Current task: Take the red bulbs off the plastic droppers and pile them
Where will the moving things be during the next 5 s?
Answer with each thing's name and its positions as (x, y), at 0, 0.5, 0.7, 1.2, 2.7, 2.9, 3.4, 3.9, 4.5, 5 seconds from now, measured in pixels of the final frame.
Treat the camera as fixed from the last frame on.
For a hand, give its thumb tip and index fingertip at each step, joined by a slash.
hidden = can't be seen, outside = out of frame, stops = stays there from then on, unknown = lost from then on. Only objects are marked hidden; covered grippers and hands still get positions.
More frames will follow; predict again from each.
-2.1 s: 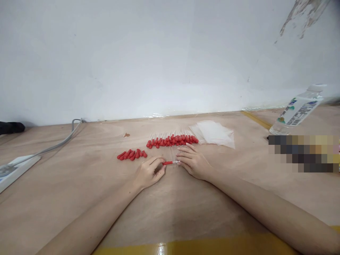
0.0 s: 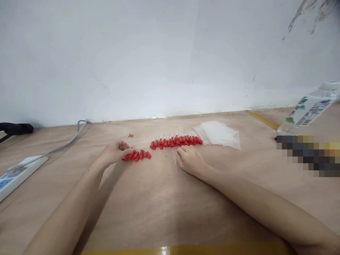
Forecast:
clear dropper tube: (177, 152) (173, 157) (173, 158) hidden hidden hidden hidden hidden hidden hidden
red rubber bulb: hidden hidden (152, 145) (152, 145) (175, 169) (175, 170) (174, 173) (159, 165) (135, 149) hidden
clear dropper tube: hidden hidden (155, 137) (155, 137) (178, 169) (179, 171) (180, 173) (187, 163) (175, 154) (172, 158)
left hand: (135, 150)/(130, 149) (132, 151)/(128, 153) (131, 150)/(126, 153) (142, 145)/(139, 145) (176, 172)/(180, 166) (175, 173)/(178, 170) (174, 175)/(177, 174) (161, 165)/(163, 164) (139, 149)/(137, 145) (145, 147)/(142, 147)
right hand: (180, 154)/(178, 156) (169, 165)/(175, 159) (169, 165)/(178, 161) (188, 161)/(188, 160) (181, 171)/(176, 167) (181, 172)/(178, 171) (184, 174)/(182, 173) (193, 166)/(188, 163) (180, 156)/(178, 157) (169, 168)/(176, 157)

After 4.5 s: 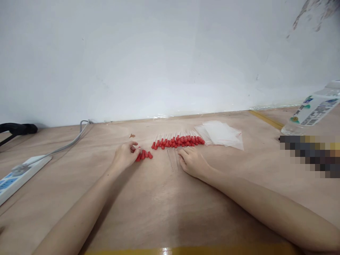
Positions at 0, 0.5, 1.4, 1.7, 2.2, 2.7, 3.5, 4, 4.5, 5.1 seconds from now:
red rubber bulb: (154, 145) (154, 145) (150, 145) (168, 165) (175, 168) (176, 171) (166, 174) (120, 145) (124, 152) (124, 153)
clear dropper tube: hidden (156, 137) (158, 140) (179, 164) (180, 168) (180, 171) (190, 167) (179, 152) (171, 158) hidden
left hand: (140, 149)/(138, 145) (146, 147)/(144, 147) (151, 147)/(150, 148) (167, 167)/(165, 167) (176, 173)/(178, 163) (176, 174)/(180, 169) (167, 174)/(171, 171) (127, 146)/(125, 145) (130, 148)/(128, 153) (130, 147)/(129, 151)
right hand: (182, 156)/(180, 157) (170, 169)/(178, 157) (192, 163)/(188, 152) (186, 171)/(181, 155) (184, 170)/(177, 165) (182, 174)/(177, 171) (198, 169)/(192, 166) (185, 154)/(180, 152) (165, 164)/(172, 159) (162, 164)/(170, 159)

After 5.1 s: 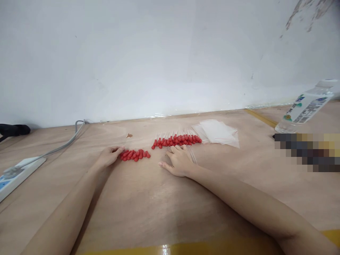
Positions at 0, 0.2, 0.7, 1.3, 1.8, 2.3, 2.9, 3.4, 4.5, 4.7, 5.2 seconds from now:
red rubber bulb: hidden (155, 143) (155, 143) (152, 140) (169, 161) (174, 164) (174, 166) (174, 168) (121, 151) stops
clear dropper tube: hidden hidden hidden (154, 131) (179, 159) (178, 164) (178, 167) (181, 167) (167, 152) (168, 153) hidden
left hand: (128, 147)/(127, 151) (126, 147)/(126, 151) (148, 145)/(145, 143) (153, 143)/(151, 145) (164, 165)/(166, 162) (175, 165)/(178, 159) (175, 168)/(178, 165) (171, 168)/(175, 165) (126, 148)/(124, 153) (126, 147)/(125, 152) (123, 145)/(122, 148)
right hand: (160, 164)/(168, 158) (161, 163)/(169, 157) (186, 161)/(186, 158) (189, 159)/(186, 154) (181, 166)/(176, 156) (180, 165)/(175, 162) (183, 166)/(178, 167) (191, 166)/(184, 165) (165, 162)/(167, 158) (160, 162)/(167, 159) (180, 160)/(181, 159)

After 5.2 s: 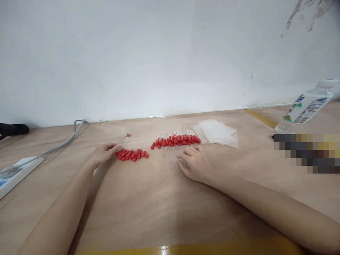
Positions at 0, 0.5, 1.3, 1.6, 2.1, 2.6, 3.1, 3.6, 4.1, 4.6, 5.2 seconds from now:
red rubber bulb: hidden (155, 143) (167, 160) (169, 163) (174, 166) (174, 171) (173, 174) (145, 145) (118, 143) (121, 150) hidden
clear dropper tube: hidden (158, 136) (180, 159) (180, 163) (178, 166) (179, 171) (180, 174) (187, 156) (163, 150) (164, 156) hidden
left hand: (122, 145)/(121, 148) (158, 142)/(154, 143) (162, 163)/(164, 161) (166, 167)/(167, 162) (175, 168)/(178, 163) (173, 174)/(178, 171) (173, 177)/(177, 174) (144, 146)/(146, 144) (122, 145)/(120, 144) (125, 146)/(124, 149) (154, 150)/(148, 149)
right hand: (179, 160)/(180, 159) (191, 160)/(188, 160) (186, 163)/(180, 150) (183, 165)/(177, 160) (181, 169)/(175, 162) (183, 173)/(178, 172) (186, 177)/(181, 173) (195, 160)/(190, 155) (164, 157)/(163, 157) (154, 168)/(164, 159) (186, 166)/(186, 163)

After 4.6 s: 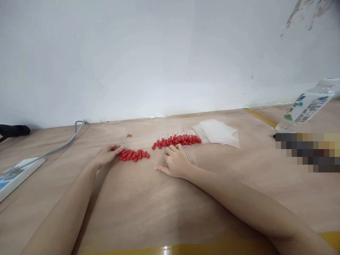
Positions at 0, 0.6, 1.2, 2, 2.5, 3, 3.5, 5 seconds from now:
red rubber bulb: (154, 147) (154, 147) (156, 150) (176, 167) (176, 170) (175, 171) (169, 171) hidden
clear dropper tube: hidden (158, 138) (171, 143) (181, 167) (180, 170) (181, 171) (184, 169) (164, 156)
left hand: (126, 147)/(125, 150) (155, 150)/(149, 149) (152, 153)/(153, 152) (177, 171)/(180, 164) (176, 173)/(180, 169) (175, 174)/(178, 171) (167, 171)/(170, 169) unknown
right hand: (155, 168)/(165, 160) (187, 166)/(187, 163) (192, 162)/(187, 149) (184, 170)/(178, 165) (184, 172)/(180, 172) (186, 173)/(182, 171) (195, 169)/(187, 166) (158, 168)/(166, 161)

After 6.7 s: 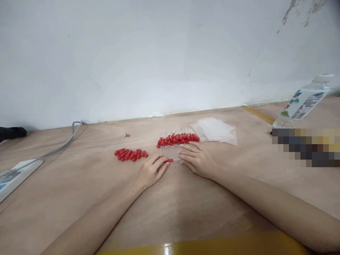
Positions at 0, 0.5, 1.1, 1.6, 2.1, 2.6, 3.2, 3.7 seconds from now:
red rubber bulb: (169, 161) (174, 165) (165, 166) (112, 140) (122, 151) hidden hidden hidden
clear dropper tube: (179, 160) (178, 165) (185, 160) (195, 147) (192, 154) hidden hidden hidden
dropper with red bulb: hidden hidden hidden (160, 139) (160, 139) (160, 139) (159, 140) (173, 149)
left hand: (167, 164)/(169, 159) (173, 167)/(177, 163) (166, 168)/(168, 165) (118, 141)/(117, 139) (130, 151)/(124, 150) (139, 144)/(139, 144) (160, 138)/(156, 143) (159, 156)/(159, 156)
right hand: (182, 161)/(178, 158) (181, 167)/(175, 163) (193, 162)/(188, 159) (198, 149)/(195, 148) (192, 158)/(191, 153) (192, 157)/(190, 150) (198, 149)/(193, 147) (193, 156)/(190, 141)

